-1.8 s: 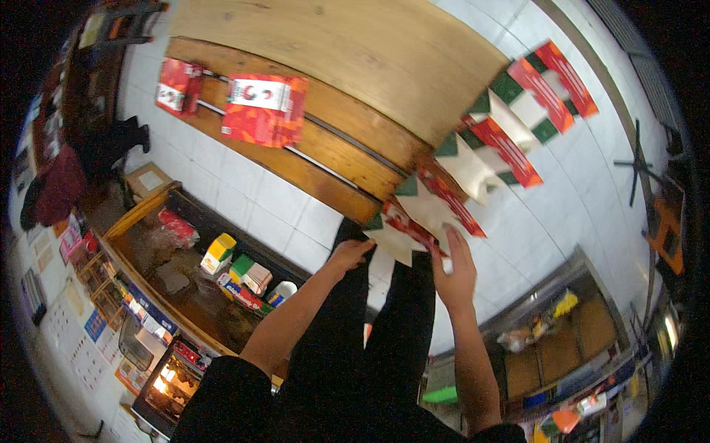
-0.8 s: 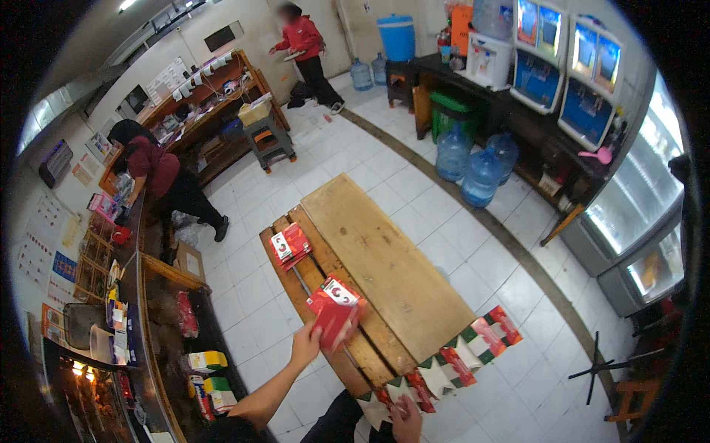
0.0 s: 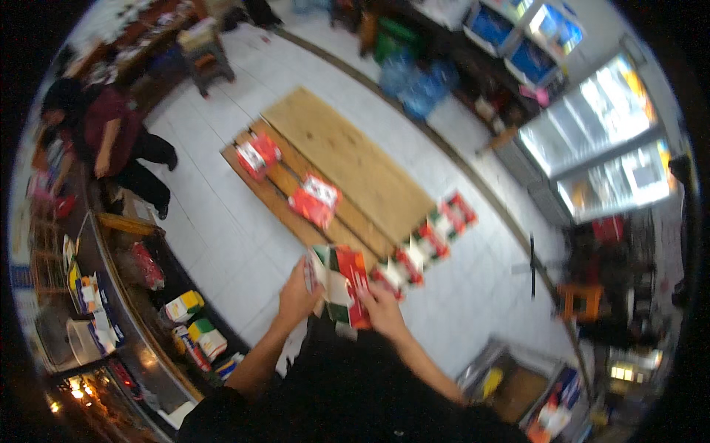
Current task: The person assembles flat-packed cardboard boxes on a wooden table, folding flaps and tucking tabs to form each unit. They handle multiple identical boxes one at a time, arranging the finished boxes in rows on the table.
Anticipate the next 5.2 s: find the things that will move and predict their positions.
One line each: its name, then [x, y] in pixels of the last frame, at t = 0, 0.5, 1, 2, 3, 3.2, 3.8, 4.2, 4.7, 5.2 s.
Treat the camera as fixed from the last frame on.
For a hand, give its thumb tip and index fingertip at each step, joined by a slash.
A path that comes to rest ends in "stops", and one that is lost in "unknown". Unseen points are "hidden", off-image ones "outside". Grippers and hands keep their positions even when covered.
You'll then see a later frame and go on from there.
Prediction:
red and green cardboard food box: [338, 286] [363, 289] [420, 188] stops
red and green cardboard food box: hidden hidden hidden [322, 196] [378, 240] [389, 241] [381, 229] [400, 214] stops
red and green cardboard food box: hidden hidden hidden hidden hidden hidden hidden [315, 201] [319, 200] [389, 252]
left hand: [319, 284]/[305, 259] [328, 286]/[328, 277] [345, 288]/[328, 271] [325, 219]/[303, 190] [372, 243]/[373, 228] [361, 234]/[345, 216] [361, 247]/[355, 243] [371, 221]/[350, 215] [317, 223]/[305, 204] [357, 274]/[355, 263]
right hand: [365, 290]/[361, 286] [402, 296]/[401, 294] [439, 190]/[437, 188] [418, 301]/[422, 288] [416, 239]/[406, 231] [426, 250]/[421, 240] [424, 325]/[425, 320] [421, 364]/[424, 361] [411, 354]/[411, 350] [386, 283]/[387, 279]

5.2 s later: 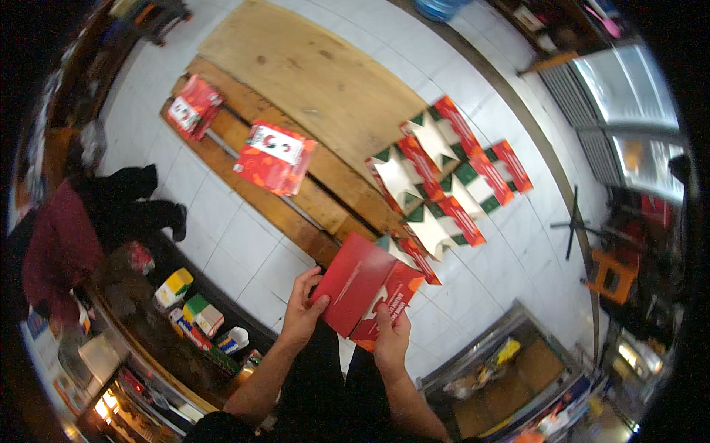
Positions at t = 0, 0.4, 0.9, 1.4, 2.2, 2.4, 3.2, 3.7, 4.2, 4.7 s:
red and green cardboard food box: [366, 290] [388, 312] [393, 268] [376, 193] [404, 183] [394, 179] stops
red and green cardboard food box: hidden hidden hidden hidden hidden [272, 154] [272, 154] [267, 154] [184, 211] [127, 438]
left hand: [327, 292]/[325, 272] [351, 319]/[352, 296] [330, 269]/[335, 259] [352, 221]/[344, 214] [384, 203]/[373, 202] [348, 191]/[335, 192] [283, 174]/[249, 153] [274, 173]/[259, 160] [219, 209]/[220, 205] [235, 255]/[202, 205]
right hand: [372, 308]/[376, 294] [399, 322]/[396, 319] [425, 282]/[431, 277] [438, 142]/[449, 126] [479, 141]/[483, 133] [477, 158]/[492, 139] unknown

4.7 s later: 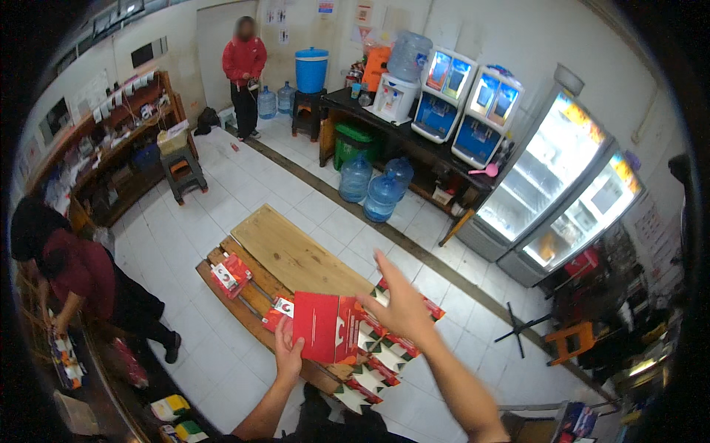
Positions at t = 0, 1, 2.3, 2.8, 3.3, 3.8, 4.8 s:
red and green cardboard food box: [325, 328] [361, 427] [256, 353] [276, 345] [347, 349] [346, 350] [351, 344]
left hand: [305, 342]/[291, 320] [307, 416]/[308, 399] [221, 351]/[219, 343] [236, 341]/[234, 334] [315, 366]/[311, 361] [333, 371]/[327, 367] [297, 340]/[282, 313]
right hand: [359, 300]/[371, 260] [392, 407]/[379, 401] [425, 363]/[423, 353] [382, 397]/[380, 398] [358, 358]/[365, 349] [361, 350]/[367, 338] [307, 349]/[313, 338]

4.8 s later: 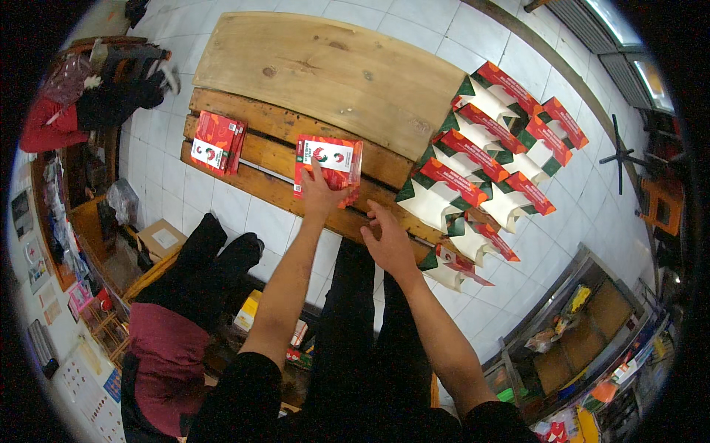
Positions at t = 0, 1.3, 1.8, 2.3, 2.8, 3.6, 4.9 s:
red and green cardboard food box: [327, 168] [365, 266] [398, 245] [416, 241] stops
stack of flat red cartons: [328, 169] [328, 169] [328, 169] [328, 169] [328, 169] [322, 168] [272, 158]
left hand: [349, 191]/[311, 157] [331, 271]/[325, 253] [387, 260]/[384, 257] [357, 215]/[325, 199] [327, 198]/[308, 174] [303, 193]/[294, 181] [246, 179]/[243, 172]
right hand: [366, 229]/[373, 202] [404, 287]/[399, 287] [424, 243]/[424, 237] [441, 242]/[453, 222] [377, 253]/[384, 234] [324, 182]/[355, 169] [292, 212]/[302, 191]

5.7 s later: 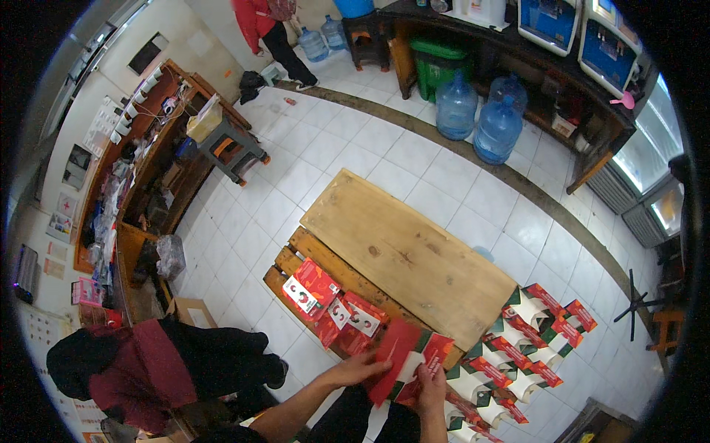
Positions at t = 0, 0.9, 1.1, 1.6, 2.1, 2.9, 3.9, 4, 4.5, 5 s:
red and green cardboard food box: [408, 363] [422, 366] [416, 379] [417, 373] [479, 284] [499, 274] [504, 272] stops
red and green cardboard food box: [333, 321] [333, 321] [333, 321] [333, 321] [333, 321] [337, 318] [344, 351] [353, 349] [387, 359] [466, 315]
left hand: [383, 358]/[381, 351] [411, 383]/[412, 353] [395, 363]/[389, 345] [378, 361]/[381, 354] [444, 330]/[427, 308] [361, 344]/[342, 314] [315, 344]/[313, 335] [324, 344]/[325, 336] [353, 351]/[349, 334] [429, 330]/[427, 321]
right hand: [423, 365]/[420, 363] [425, 382]/[428, 374] [428, 386]/[431, 379] [457, 379]/[457, 375] [504, 272]/[506, 266] [511, 269]/[519, 250] [373, 349]/[373, 342] [380, 351]/[374, 346] [417, 360]/[407, 359] [492, 297]/[496, 304]

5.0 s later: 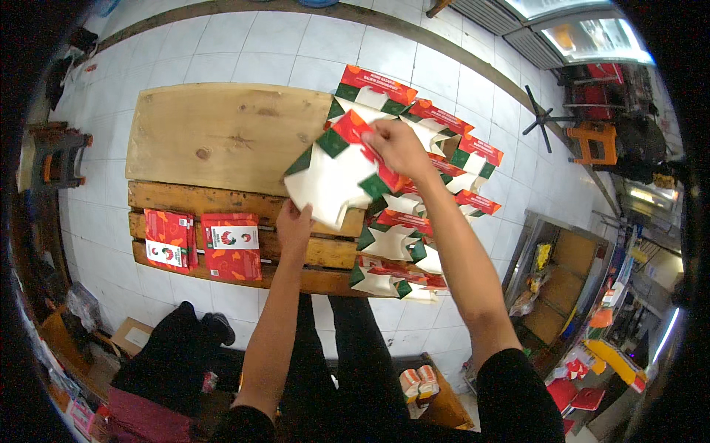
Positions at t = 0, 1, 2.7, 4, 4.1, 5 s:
red and green cardboard food box: [342, 169] [357, 151] stops
red and green cardboard food box: [489, 126] [489, 126] [489, 126] [481, 127] [481, 135] [471, 144]
red and green cardboard food box: [474, 162] [474, 162] [474, 162] [466, 168] [468, 170] [476, 181]
left hand: [309, 206]/[303, 197] [251, 330]/[232, 320] [464, 357]/[462, 357] [484, 168]/[458, 170] [484, 176]/[458, 175] [492, 176]/[466, 186]
right hand: [364, 136]/[373, 142] [369, 371]/[361, 362] [534, 192]/[529, 190] [484, 170]/[481, 163] [481, 177]/[477, 171] [481, 169]/[475, 167]

